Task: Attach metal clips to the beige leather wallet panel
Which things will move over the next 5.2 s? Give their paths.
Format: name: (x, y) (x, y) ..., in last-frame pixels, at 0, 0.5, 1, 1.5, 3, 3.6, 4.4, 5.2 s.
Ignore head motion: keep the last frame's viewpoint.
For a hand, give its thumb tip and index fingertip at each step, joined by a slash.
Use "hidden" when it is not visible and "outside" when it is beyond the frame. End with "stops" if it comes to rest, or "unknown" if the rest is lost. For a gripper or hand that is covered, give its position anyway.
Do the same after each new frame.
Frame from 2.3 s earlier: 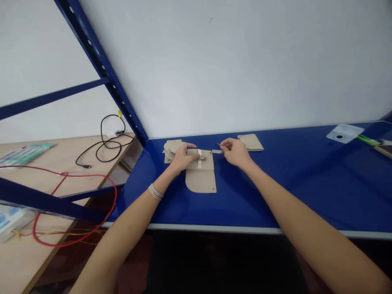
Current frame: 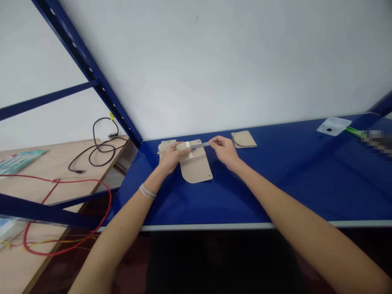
flat silver metal strip: (200, 145) (199, 149) (197, 150) (196, 155) stops
left hand: (192, 151)/(188, 144) (189, 148)/(182, 139) (189, 150)/(182, 140) (193, 154)/(188, 142) (190, 155)/(182, 142) stops
right hand: (210, 141)/(211, 146) (208, 145)/(210, 150) (207, 148)/(207, 150) (203, 152)/(203, 155) (211, 153)/(206, 151) (205, 143)/(206, 144) (206, 150)/(208, 150) (204, 158)/(202, 159)

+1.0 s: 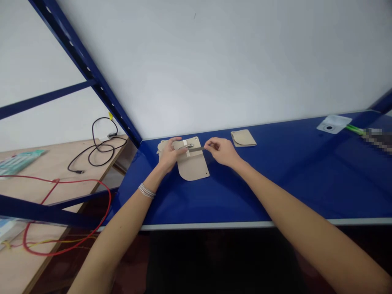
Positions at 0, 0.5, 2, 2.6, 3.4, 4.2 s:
right hand: (207, 147)/(206, 149) (202, 151)/(202, 154) (210, 152)/(206, 150) (204, 142)/(206, 143) (205, 149)/(208, 149) (204, 157)/(202, 158)

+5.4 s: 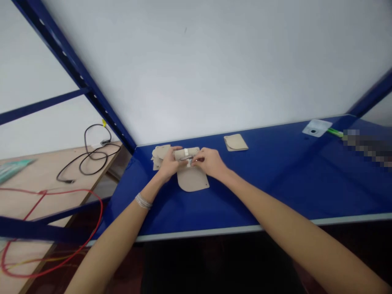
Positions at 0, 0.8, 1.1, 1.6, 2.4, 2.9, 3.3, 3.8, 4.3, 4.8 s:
beige leather wallet panel: (192, 171) (192, 171) (193, 173) (194, 175) (194, 176) (195, 177) (194, 178) (200, 191) stops
small dark metal tool: (187, 158) (187, 160) (188, 162) (189, 164) (188, 164) (189, 165) (189, 165) (196, 177) stops
left hand: (188, 162)/(182, 148) (190, 162)/(184, 149) (189, 163)/(185, 151) (191, 165)/(189, 152) (192, 166)/(190, 153) (192, 166)/(190, 153) (192, 167)/(191, 154) (198, 174)/(195, 166) (185, 163)/(186, 160) (187, 164)/(188, 163)
right hand: (193, 162)/(191, 163) (198, 160)/(195, 156) (198, 160)/(195, 154) (198, 157)/(192, 155) (195, 160)/(190, 157) (195, 160)/(190, 157) (195, 158)/(192, 156) (204, 157)/(200, 154) (199, 162)/(197, 157) (198, 163)/(196, 157)

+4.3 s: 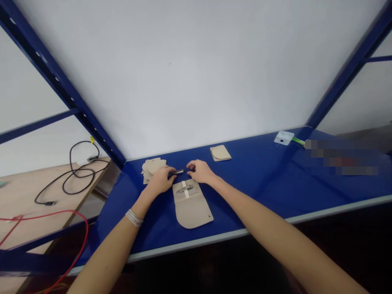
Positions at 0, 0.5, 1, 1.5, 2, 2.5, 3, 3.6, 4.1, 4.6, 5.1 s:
left hand: (175, 175)/(177, 172) (177, 176)/(179, 175) (179, 173)/(180, 169) (179, 170)/(178, 163) (178, 169)/(178, 162) (179, 170)/(179, 163) (178, 165)/(178, 165) (178, 166)/(179, 167) (180, 168)/(179, 167) (180, 171)/(179, 169) (181, 172)/(181, 170)
right hand: (188, 173)/(187, 168) (187, 174)/(186, 168) (183, 171)/(183, 170) (182, 174)/(181, 175) (182, 176)/(182, 176) (183, 176)/(183, 178) (181, 175)/(184, 179) (181, 175)/(183, 179) stops

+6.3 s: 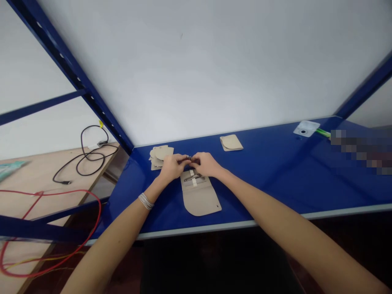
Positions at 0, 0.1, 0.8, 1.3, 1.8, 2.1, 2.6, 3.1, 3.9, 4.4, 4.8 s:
left hand: (189, 161)/(190, 162) (189, 161)/(190, 162) (189, 161)/(190, 162) (189, 158)/(190, 159) (188, 155)/(190, 157) stops

